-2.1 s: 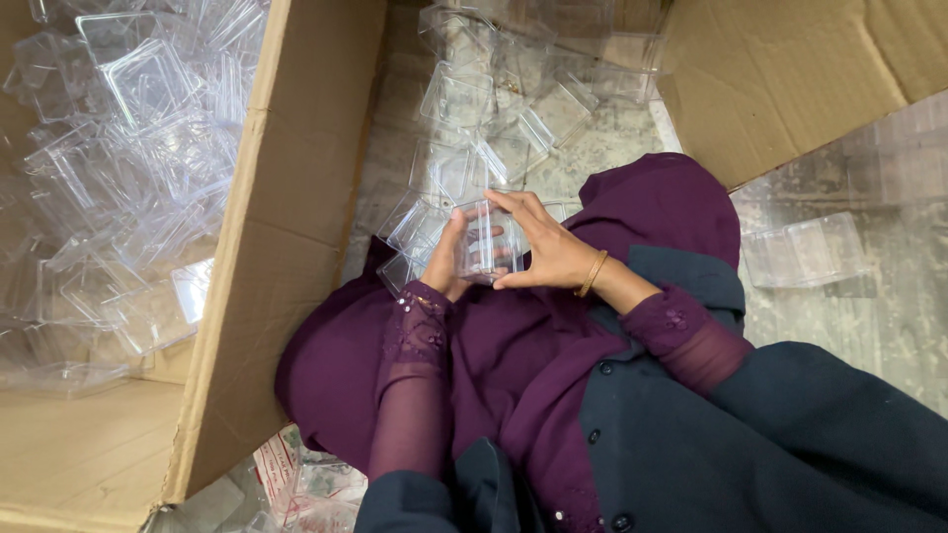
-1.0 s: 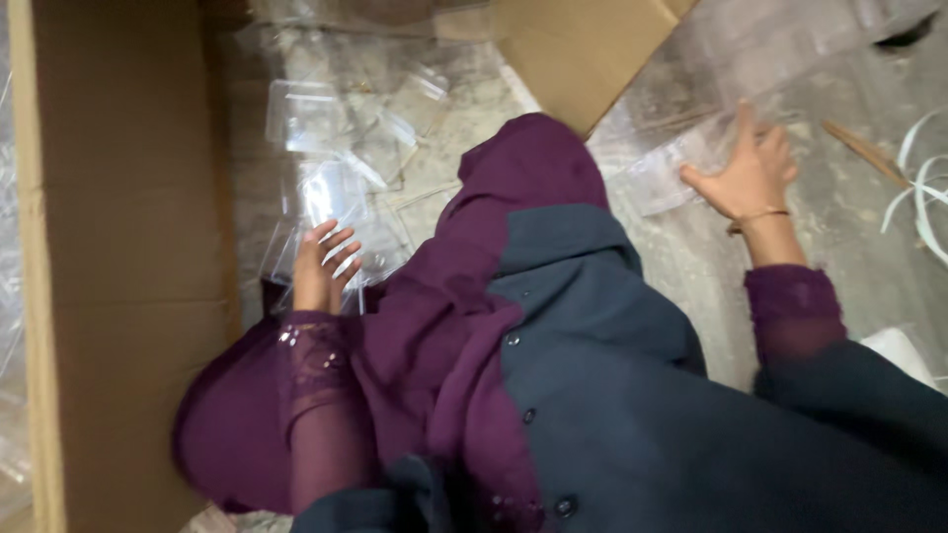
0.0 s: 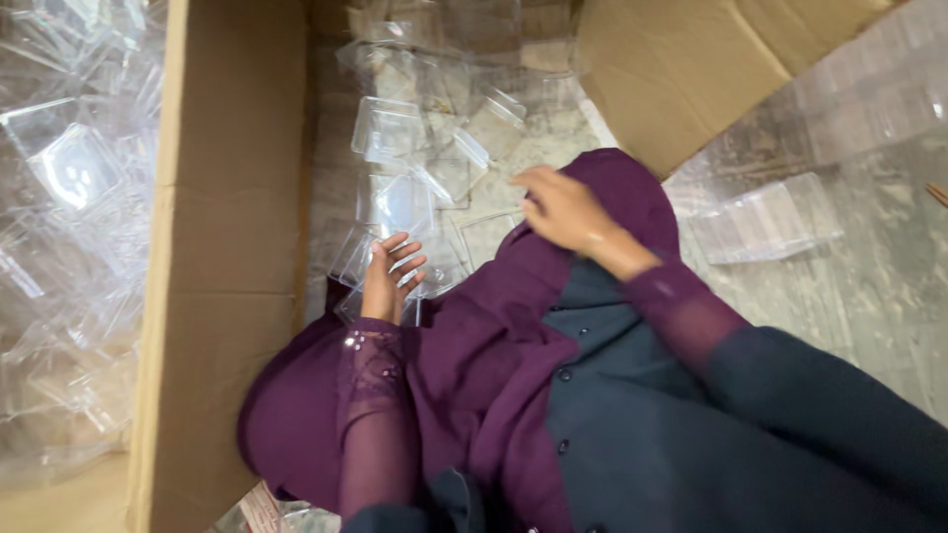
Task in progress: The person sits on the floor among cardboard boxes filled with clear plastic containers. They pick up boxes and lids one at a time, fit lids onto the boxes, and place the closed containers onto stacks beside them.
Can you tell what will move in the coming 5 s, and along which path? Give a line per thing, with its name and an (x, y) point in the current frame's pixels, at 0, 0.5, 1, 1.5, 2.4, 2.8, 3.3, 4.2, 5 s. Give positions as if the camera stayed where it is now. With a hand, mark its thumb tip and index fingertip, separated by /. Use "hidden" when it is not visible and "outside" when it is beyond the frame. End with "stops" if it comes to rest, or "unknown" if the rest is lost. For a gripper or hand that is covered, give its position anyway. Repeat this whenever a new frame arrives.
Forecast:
clear plastic lid: (456, 163) (486, 135) (389, 255) (375, 263) (411, 269) (413, 269) (414, 270) (755, 205) (817, 205)
clear plastic box: hidden (481, 235) (481, 235) (439, 199) (438, 263) (438, 262) (439, 263) (754, 211) (811, 211)
left hand: (374, 244)/(405, 237) (376, 241)/(407, 234) (346, 246)/(361, 227) (332, 251)/(356, 229) (384, 243)/(419, 231) (386, 242)/(421, 231) (388, 243)/(426, 231) (388, 243)/(401, 236) (386, 245)/(407, 237)
right hand: (529, 205)/(519, 180) (498, 152)/(497, 152) (420, 274)/(406, 271) (436, 190)/(437, 164) (441, 303)/(413, 212) (441, 313)/(409, 221) (444, 314)/(411, 224) (698, 234)/(772, 153) (772, 211)/(840, 158)

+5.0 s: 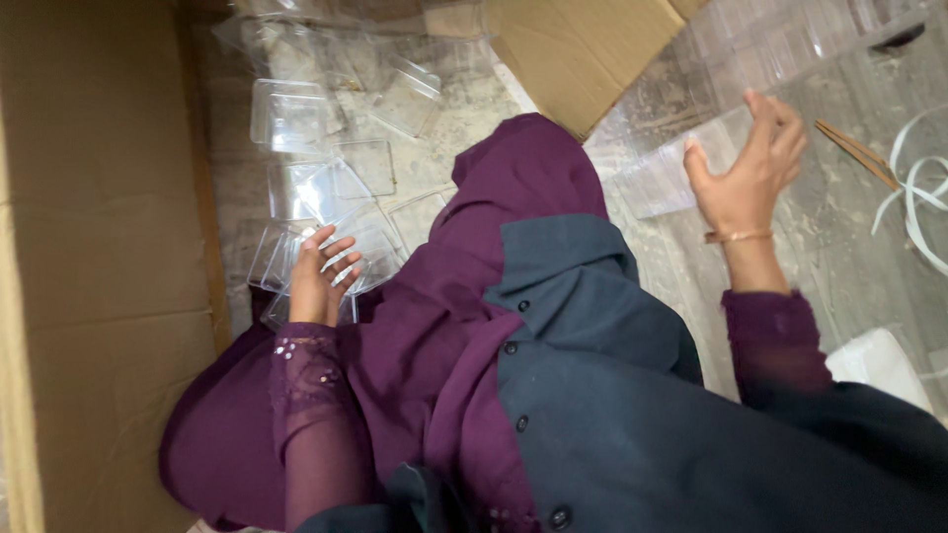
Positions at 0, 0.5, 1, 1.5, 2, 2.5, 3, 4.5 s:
clear plastic lid: (726, 145) (747, 138) hidden hidden hidden hidden hidden hidden
clear plastic box: (721, 151) (739, 143) hidden hidden hidden hidden hidden hidden
clear plastic lid: (407, 99) (406, 100) (330, 250) (331, 258) (343, 255) (348, 247) (367, 245) hidden
clear plastic box: hidden hidden hidden (396, 147) (354, 213) (362, 238) (382, 239) hidden
left hand: (309, 240)/(332, 229) (308, 242)/(330, 230) (316, 231)/(273, 206) (261, 244)/(280, 222) (276, 237)/(314, 216) (299, 235)/(335, 216) (323, 231)/(363, 216) (305, 225)/(294, 204)
right hand: (688, 156)/(741, 97) (391, 145)/(376, 90) (354, 251)/(342, 262) (398, 180)/(387, 138) (370, 248)/(327, 160) (373, 281)/(319, 199) (385, 284)/(336, 194) (395, 43)/outside

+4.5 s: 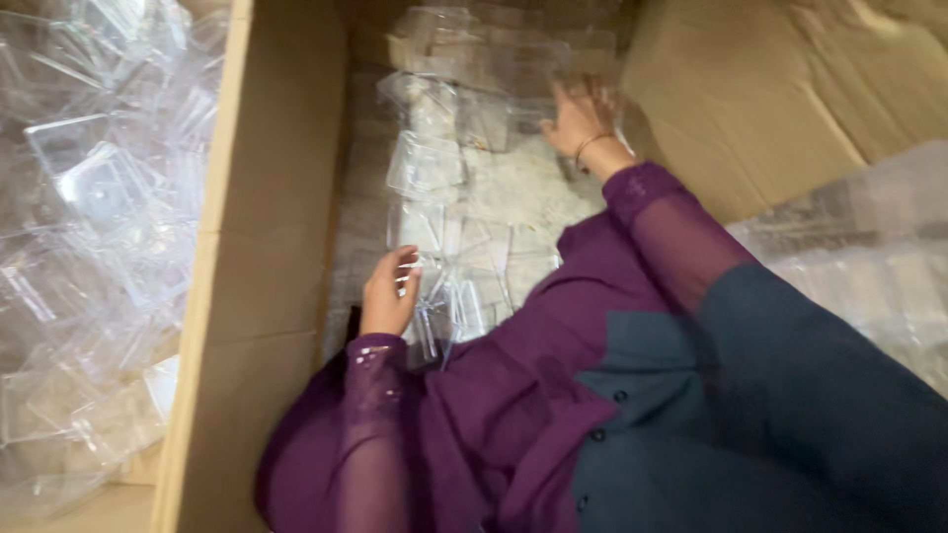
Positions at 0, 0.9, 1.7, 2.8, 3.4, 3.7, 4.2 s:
clear plastic lid: hidden (425, 249) (412, 273) (341, 289) (421, 301) (425, 303) (430, 301)
clear plastic box: hidden hidden hidden (584, 208) (467, 277) (454, 291) (459, 292)
clear plastic lid: hidden (478, 230) (526, 182) stops
left hand: (417, 271)/(412, 250) (401, 243)/(381, 223) (358, 248)/(393, 234) (276, 302)/(323, 264) (373, 277)/(416, 261) (388, 278)/(430, 264) (397, 277)/(438, 263)
right hand: (535, 121)/(543, 70) (485, 256)/(490, 250) (482, 214)/(473, 196) (598, 214)/(602, 176) (463, 323)/(445, 219) (457, 340)/(424, 250) (468, 346)/(429, 257)

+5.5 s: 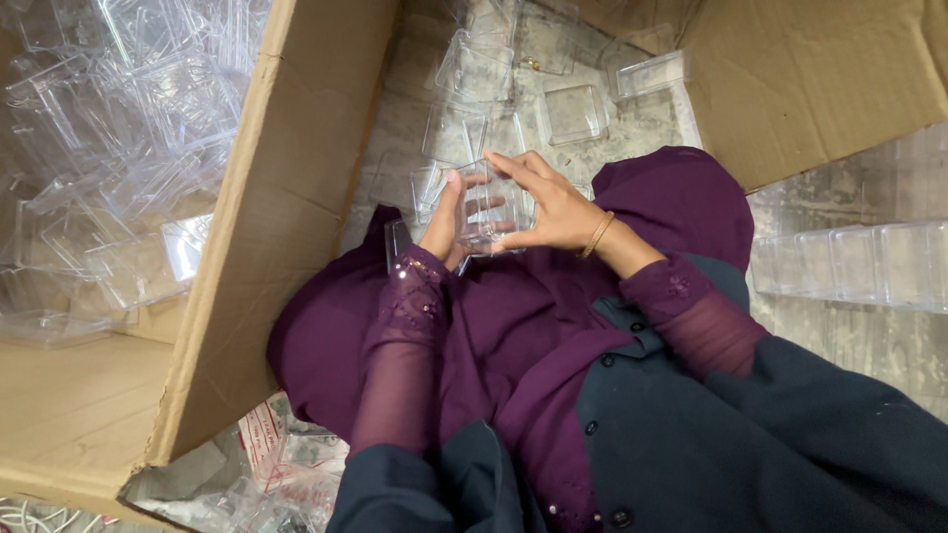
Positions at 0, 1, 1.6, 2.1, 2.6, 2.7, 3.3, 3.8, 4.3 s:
clear plastic lid: (477, 207) (500, 222) outside outside hidden hidden hidden hidden hidden
clear plastic box: (501, 206) (507, 230) outside outside hidden hidden hidden hidden hidden
clear plastic lid: (575, 113) (575, 113) (575, 113) (575, 113) (575, 113) (575, 113) (396, 164) (433, 169) (461, 198)
clear plastic box: hidden hidden hidden hidden hidden hidden (459, 128) (487, 142) (507, 197)
left hand: (449, 172)/(487, 178) (484, 187)/(498, 188) (441, 182)/(449, 167) (441, 182)/(449, 169) (445, 178)/(450, 168) (443, 176)/(449, 167) (390, 147)/(379, 143) (383, 145)/(402, 132) (431, 153)/(468, 153)
right hand: (501, 249)/(487, 151) (497, 205)/(489, 197) (946, 265)/outside outside (582, 164)/(583, 119) (565, 149)/(569, 93) (480, 152)/(448, 129) (522, 160)/(498, 147) (502, 217)/(510, 184)

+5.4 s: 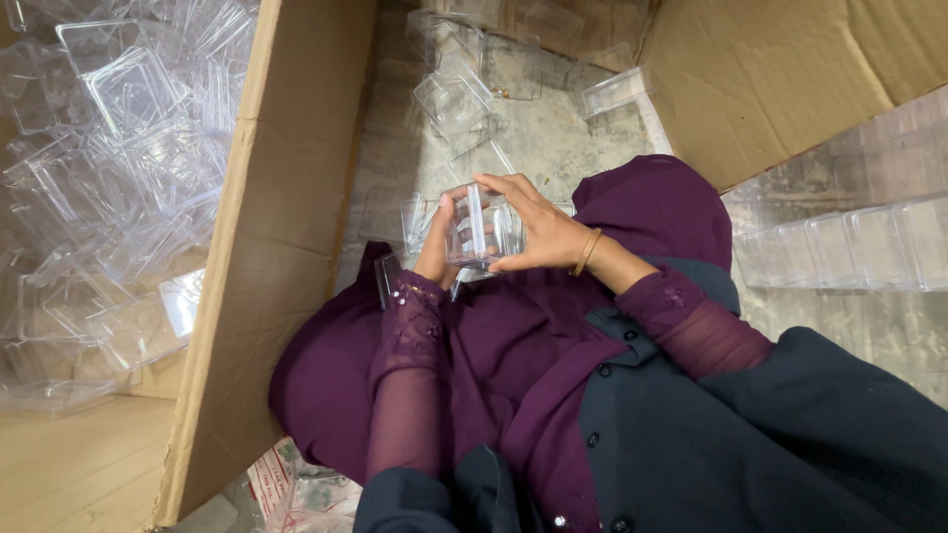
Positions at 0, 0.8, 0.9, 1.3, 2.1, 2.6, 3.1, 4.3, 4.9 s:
clear plastic lid: (468, 225) (485, 238) (484, 239) (494, 244) (499, 240) (530, 224) outside outside outside
clear plastic box: (496, 224) (492, 247) (491, 247) (497, 250) (502, 247) (540, 234) outside outside outside
stack of clear plastic containers: (844, 249) (844, 249) (844, 249) (844, 249) (844, 249) (844, 249) (844, 249) (927, 248) outside
left hand: (444, 198)/(473, 190) (475, 217)/(489, 196) (472, 214)/(487, 192) (472, 205)/(488, 209) (470, 207)/(487, 199) (455, 204)/(463, 185) (429, 202)/(435, 194) (420, 223)/(428, 218) (423, 227)/(431, 221)
right hand: (495, 271)/(477, 177) (482, 234)/(477, 207) (483, 229)/(474, 204) (489, 222)/(472, 209) (494, 210)/(478, 204) (535, 249)/(532, 173) outside (751, 277)/(825, 261) (805, 280)/(860, 268)

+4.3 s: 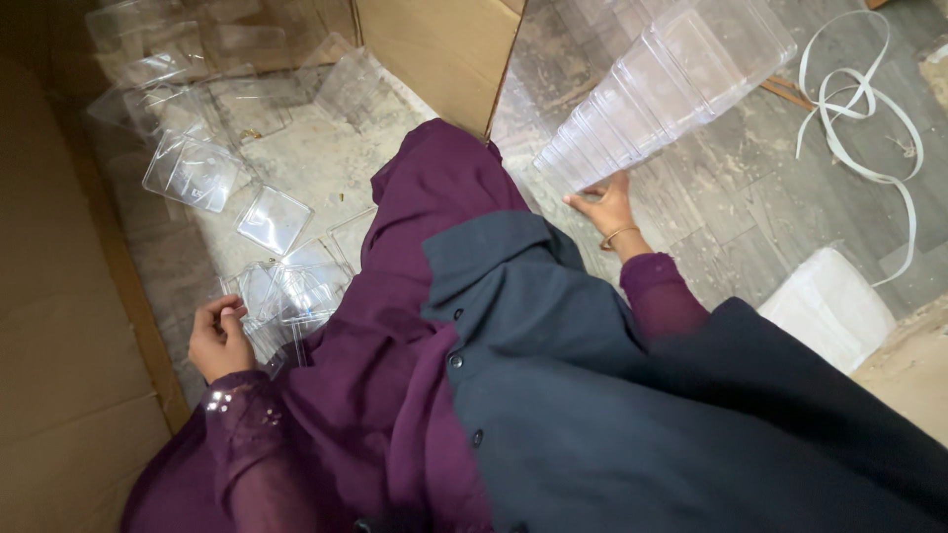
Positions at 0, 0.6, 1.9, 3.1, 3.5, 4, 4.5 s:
clear plastic lid: (726, 41) (830, 18) hidden hidden hidden hidden hidden
clear plastic box: (715, 55) (816, 30) hidden hidden hidden hidden hidden
stack of clear plastic containers: (659, 101) (727, 85) (714, 4) hidden hidden hidden hidden
clear plastic box: (353, 83) (353, 83) (353, 83) (353, 83) (329, 131) (326, 193) (326, 193)
clear plastic lid: hidden hidden hidden hidden hidden (212, 298) (155, 309)
left hand: (225, 310)/(233, 299) (230, 312)/(237, 301) (237, 313)/(244, 301) (177, 313)/(173, 300) (179, 303)/(183, 288) (140, 304)/(170, 267) (87, 336)/(127, 294)
right hand: (557, 192)/(607, 146) (604, 169)/(641, 135) (619, 81)/(661, 45) (382, 116)/(356, 61) (327, 104)/(299, 85) (218, 266)/(220, 282) (277, 300)/(269, 283)

